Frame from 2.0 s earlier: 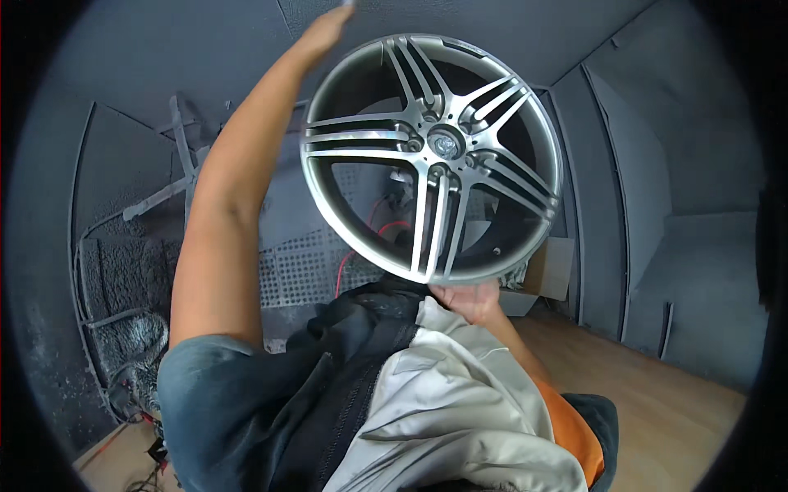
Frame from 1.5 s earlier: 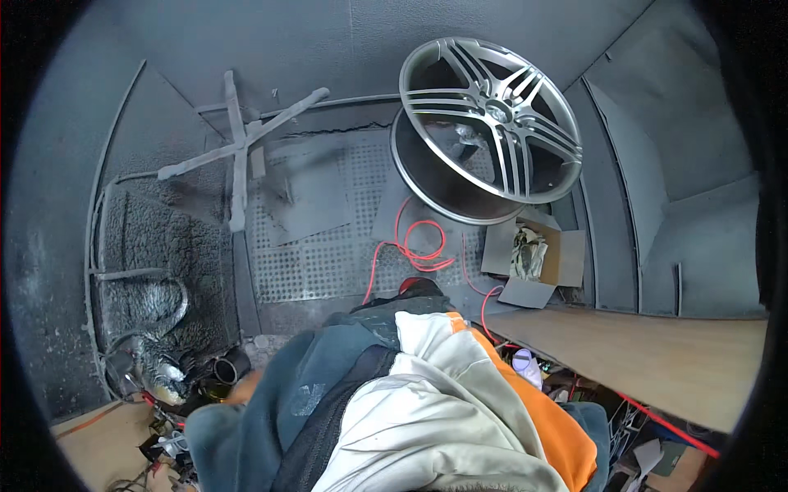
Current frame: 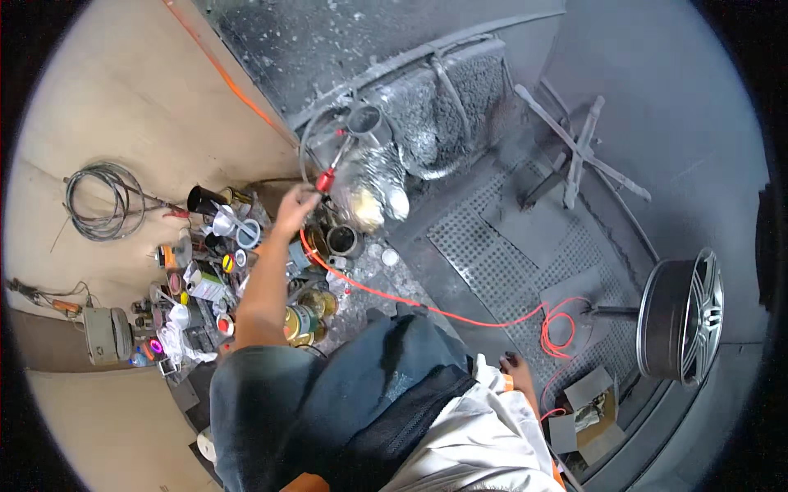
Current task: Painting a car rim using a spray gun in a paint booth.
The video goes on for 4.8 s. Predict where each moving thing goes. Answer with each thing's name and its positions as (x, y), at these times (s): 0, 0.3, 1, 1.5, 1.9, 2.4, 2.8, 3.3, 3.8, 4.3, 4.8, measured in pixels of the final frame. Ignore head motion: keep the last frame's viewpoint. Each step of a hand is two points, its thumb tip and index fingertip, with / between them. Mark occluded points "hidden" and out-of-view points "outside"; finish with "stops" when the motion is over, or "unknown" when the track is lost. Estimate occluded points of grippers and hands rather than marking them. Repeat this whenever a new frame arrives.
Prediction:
metal spray gun with cup and red knobs: (346, 144) (368, 144) (606, 313) (691, 445) (672, 439) (698, 378) (720, 343) (731, 307) (708, 399) (669, 404) (686, 381)
left hand: (318, 197)/(311, 189) (331, 203)/(324, 195) (512, 354)/(523, 327) (553, 401)/(540, 407) (586, 379)/(582, 379) (667, 331)/(666, 332) (690, 288)/(688, 290) (701, 272)/(699, 271) (688, 257)/(686, 258) (601, 394)/(595, 396) (523, 408)/(527, 401)
right hand: (502, 359)/(505, 356) (466, 311)/(475, 300) (590, 303)/(594, 303) (685, 440)/(685, 435) (663, 438)/(664, 433) (683, 390)/(683, 382) (709, 351)/(708, 348) (720, 318)/(717, 316) (700, 401)/(698, 399) (653, 411)/(655, 402) (672, 380)/(674, 373)

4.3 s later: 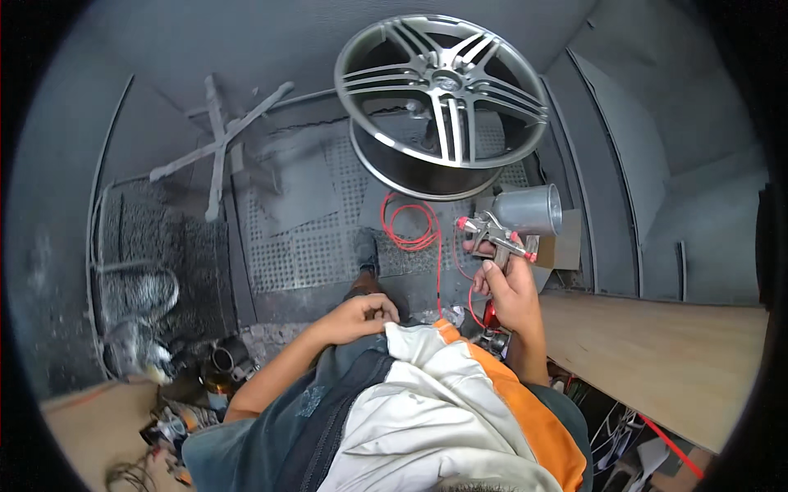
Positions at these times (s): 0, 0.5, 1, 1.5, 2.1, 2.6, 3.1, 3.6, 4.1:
metal spray gun with cup and red knobs: (499, 236) (470, 200) (190, 334) (128, 321) (126, 354) (124, 366) stops
white paper paint strainer: (217, 448) (217, 448) (217, 448) (217, 448) (217, 448) (217, 448) (231, 472) outside (204, 462)
rectangular metal can with green and white label: (207, 471) (207, 471) (207, 471) (207, 471) (207, 471) (207, 471) (207, 471) (209, 473) (180, 451)
left hand: (388, 321)/(396, 321) (311, 410)/(330, 391) (277, 455)/(274, 447) (282, 465)/(281, 458) (255, 464)/(257, 460) (225, 450)/(225, 449) (245, 478)/(244, 477) outside (219, 471)/(218, 471)
right hand: (488, 265)/(483, 249) (455, 216)/(448, 206) (202, 335)/(199, 328) (118, 325)/(123, 319) (129, 360)/(129, 347) (212, 435)/(205, 430) (208, 458)/(199, 451) (218, 473)/(204, 462) (192, 451)/(175, 435)

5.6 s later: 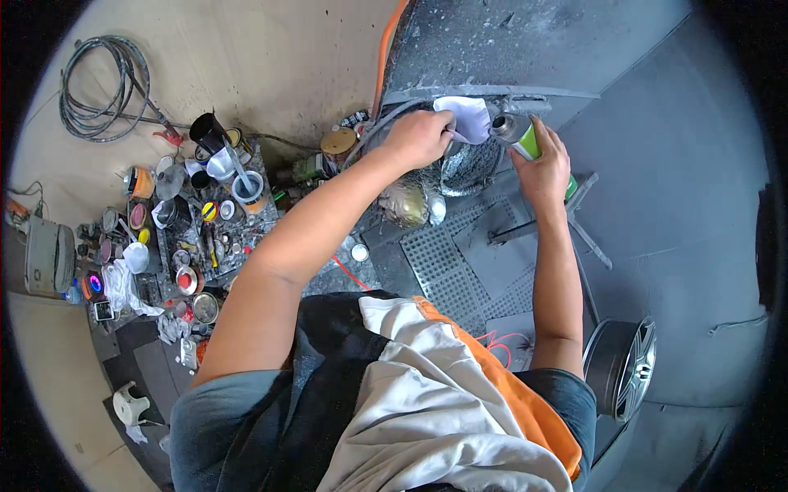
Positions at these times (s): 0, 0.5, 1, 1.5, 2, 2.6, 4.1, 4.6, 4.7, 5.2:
metal spray gun with cup and red knobs: (415, 146) (415, 146) (415, 146) (415, 146) (415, 146) (415, 146) (412, 144) (414, 143) (415, 143) (452, 168)
white paper paint strainer: (464, 118) (461, 119) (461, 120) (461, 120) (461, 120) (461, 120) (461, 120) (461, 120) (461, 120) (498, 144)
rectangular metal can with green and white label: (529, 145) (530, 142) (535, 137) (517, 175) (271, 227) (172, 230) stops
left hand: (449, 135)/(445, 127) (431, 141)/(435, 119) (339, 284)/(348, 271) (253, 308)/(270, 304) (207, 337)/(216, 331) (207, 377)/(210, 370) (362, 175)/(359, 169) (368, 175)/(362, 176) (369, 177)/(363, 178) (406, 213)/(398, 215)
right hand: (516, 151)/(535, 117) (517, 146)/(533, 111) (526, 144)/(543, 108) (530, 153)/(556, 151) (284, 231)/(294, 207) (180, 242)/(182, 219) (382, 333)/(387, 326) (401, 318)/(406, 310) (408, 293)/(413, 284) (436, 164)/(447, 165)

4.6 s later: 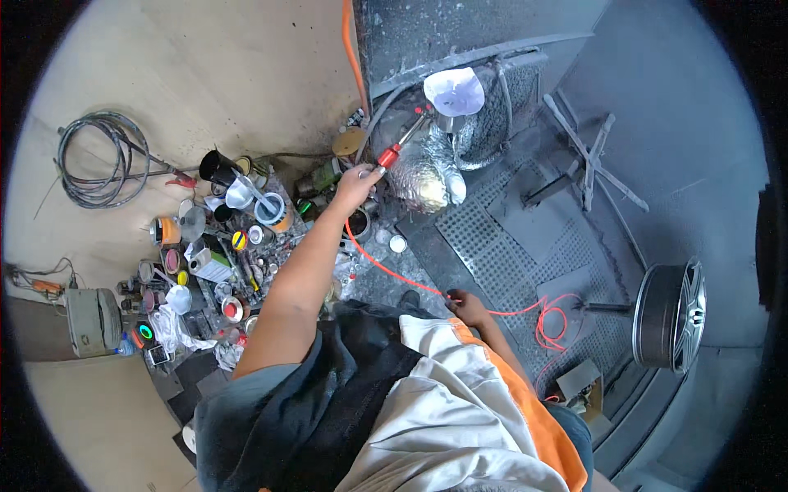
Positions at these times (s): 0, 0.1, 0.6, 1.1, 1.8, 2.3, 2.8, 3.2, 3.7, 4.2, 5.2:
metal spray gun with cup and red knobs: (415, 128) (416, 128) (459, 144) (487, 195) (360, 296) (322, 327) (326, 335) (339, 338) (339, 336) (340, 328) (550, 354)
white paper paint strainer: (453, 92) (453, 92) (501, 108) (545, 171) (381, 268) (338, 294) (318, 311) (332, 314) (317, 297) (322, 287) (253, 274)
left hand: (381, 170)/(376, 172) (382, 171)/(377, 174) (426, 199)/(420, 203) (459, 264)/(440, 252) (301, 338)/(308, 331) (288, 288)/(292, 282) (311, 286)/(312, 279) (315, 287)/(315, 279) (294, 276)/(296, 269) (308, 286)/(309, 278) (269, 272)/(280, 275)
right hand: (447, 304)/(451, 294) (448, 279)/(452, 268) (445, 143)/(458, 141) (482, 187)/(486, 180) (373, 306)/(377, 294) (349, 334)/(348, 318) (354, 340)/(349, 321) (363, 338)/(357, 320) (363, 337)/(358, 322) (362, 331)/(357, 323) (530, 357)/(529, 355)

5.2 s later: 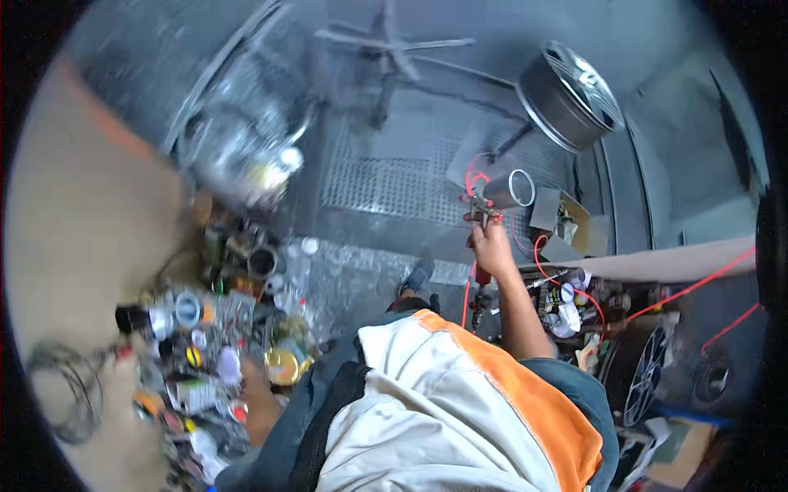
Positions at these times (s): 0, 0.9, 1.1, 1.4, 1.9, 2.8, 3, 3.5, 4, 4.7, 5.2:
metal spray gun with cup and red knobs: (485, 207) (631, 161) (613, 141) (642, 114) (646, 169) (562, 173) (554, 168) (516, 155) (495, 137) (522, 134) (548, 140)
left hand: (238, 353)/(248, 348) (518, 119)/(516, 121) (553, 96)/(550, 97) (570, 110)/(562, 105) (567, 154)/(566, 167) (579, 176)/(575, 153) (568, 171)/(564, 150) (525, 153)/(518, 139) (498, 118)/(494, 113) (512, 98)/(508, 87) (514, 84)/(511, 79)
right hand: (476, 225)/(475, 225) (625, 167)/(619, 163) (610, 148)/(602, 144) (631, 116)/(625, 114) (639, 170)/(635, 168) (550, 193)/(546, 186) (546, 189)/(542, 186) (518, 175)/(514, 166) (490, 148)/(494, 138) (519, 142)/(522, 136) (546, 144)/(544, 137)

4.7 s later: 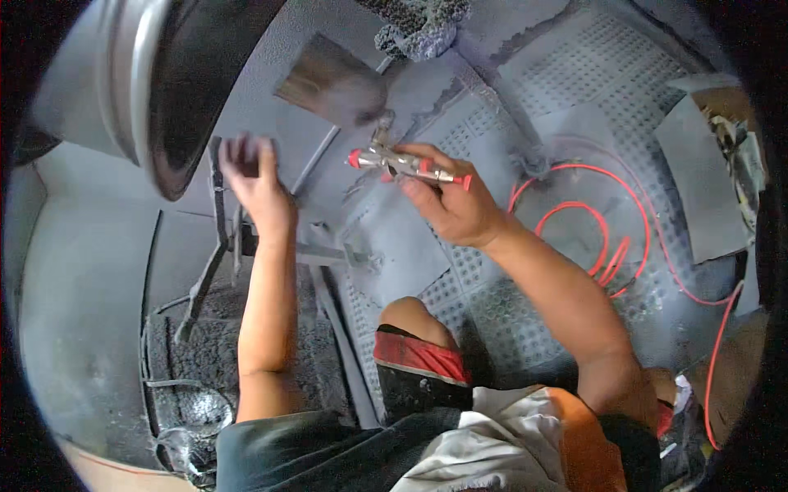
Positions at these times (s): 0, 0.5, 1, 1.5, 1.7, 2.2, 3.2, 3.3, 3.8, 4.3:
silver alloy car rim: (148, 86) (132, 71) (134, 33) (150, 30) (140, 38) (158, 67) (172, 53) (173, 54) (168, 64) (156, 65)
metal spray gun with cup and red knobs: (388, 154) (411, 62) (410, 20) (415, 14) (408, 18) (411, 33) (387, 28) (397, 31) (418, 45) (415, 41)
left hand: (264, 142)/(251, 134) (195, 160)/(202, 150) (182, 299)/(151, 220) (204, 328)/(142, 222) (190, 271)/(168, 193) (183, 307)/(158, 217) (195, 364)/(136, 227) (199, 354)/(137, 232) (216, 337)/(152, 233) (204, 307)/(144, 242)
right hand: (406, 184)/(397, 152) (424, 90)/(386, 83) (417, 46)/(407, 72) (414, 40)/(407, 66) (410, 40)/(403, 62) (403, 59)/(388, 55) (425, 40)/(419, 37) (424, 45)/(410, 46) (425, 65)/(408, 63) (429, 56)/(411, 54)

